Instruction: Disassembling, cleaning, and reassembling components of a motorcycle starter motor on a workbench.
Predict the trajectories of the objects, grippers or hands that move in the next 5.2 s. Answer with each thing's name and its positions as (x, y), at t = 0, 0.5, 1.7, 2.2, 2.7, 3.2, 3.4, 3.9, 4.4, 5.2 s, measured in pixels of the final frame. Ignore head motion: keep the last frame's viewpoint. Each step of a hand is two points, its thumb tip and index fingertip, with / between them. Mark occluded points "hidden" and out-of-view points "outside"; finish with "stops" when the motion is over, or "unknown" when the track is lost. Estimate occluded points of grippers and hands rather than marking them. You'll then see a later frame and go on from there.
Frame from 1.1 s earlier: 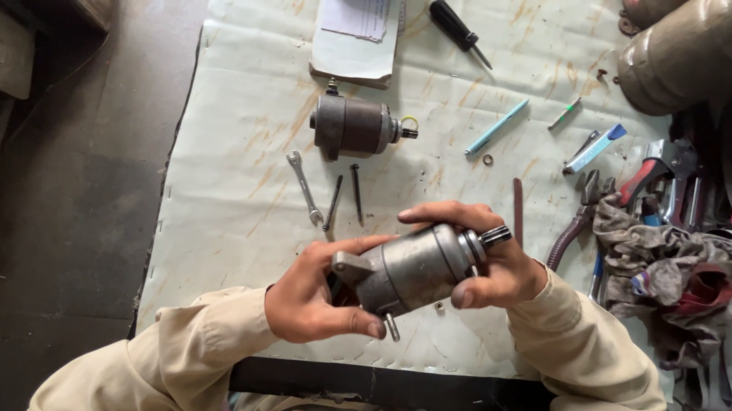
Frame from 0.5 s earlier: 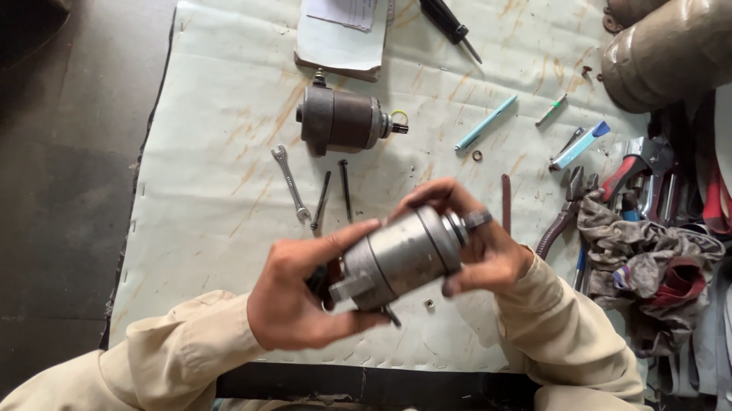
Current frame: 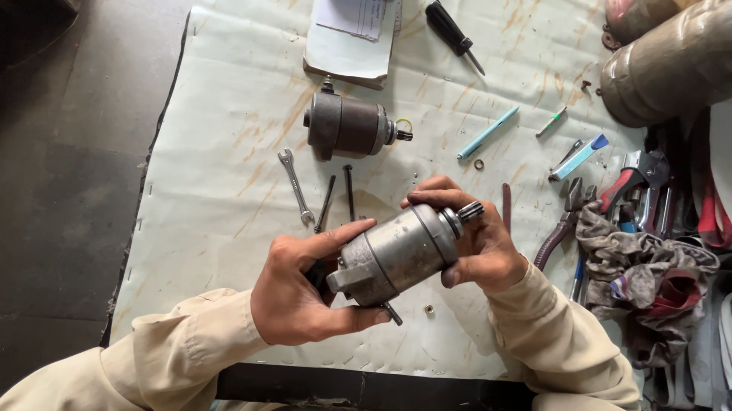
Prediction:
silver starter motor: (399, 253) (396, 259) (373, 229) (376, 233) (401, 241) (399, 219) (404, 219) (410, 209) (403, 217) (418, 232)
left hand: (375, 316)/(377, 223) (371, 324)/(375, 234) (338, 250)/(355, 206) (338, 257)/(356, 206) (364, 266)/(388, 219) (375, 253)/(368, 205) (376, 254)/(369, 209) (390, 255)/(375, 195) (403, 258)/(398, 180) (408, 264)/(406, 197)
right hand: (449, 284)/(414, 198) (453, 293)/(413, 205) (402, 272)/(400, 186) (400, 278)/(407, 191) (424, 272)/(425, 193) (413, 255)/(431, 168) (409, 264)/(435, 165) (409, 250)/(429, 163) (433, 272)/(437, 162) (362, 291)/(339, 270)

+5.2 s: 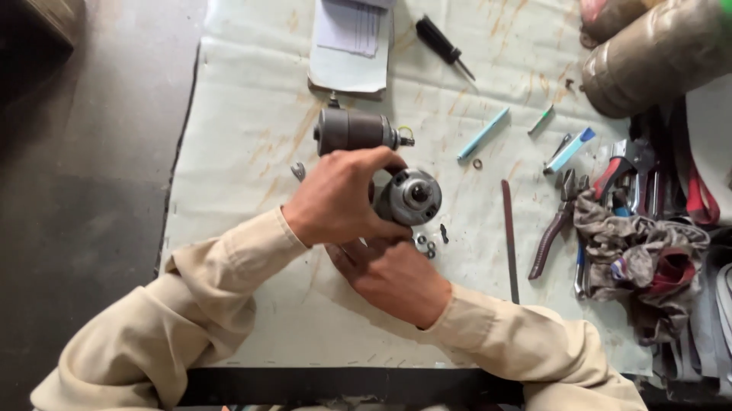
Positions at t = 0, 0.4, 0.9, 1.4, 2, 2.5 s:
right hand: (362, 266)/(340, 246) (359, 265)/(346, 247) (461, 205)/(474, 193) (439, 214)/(439, 199) (416, 296)/(398, 282) (374, 251)/(365, 226)

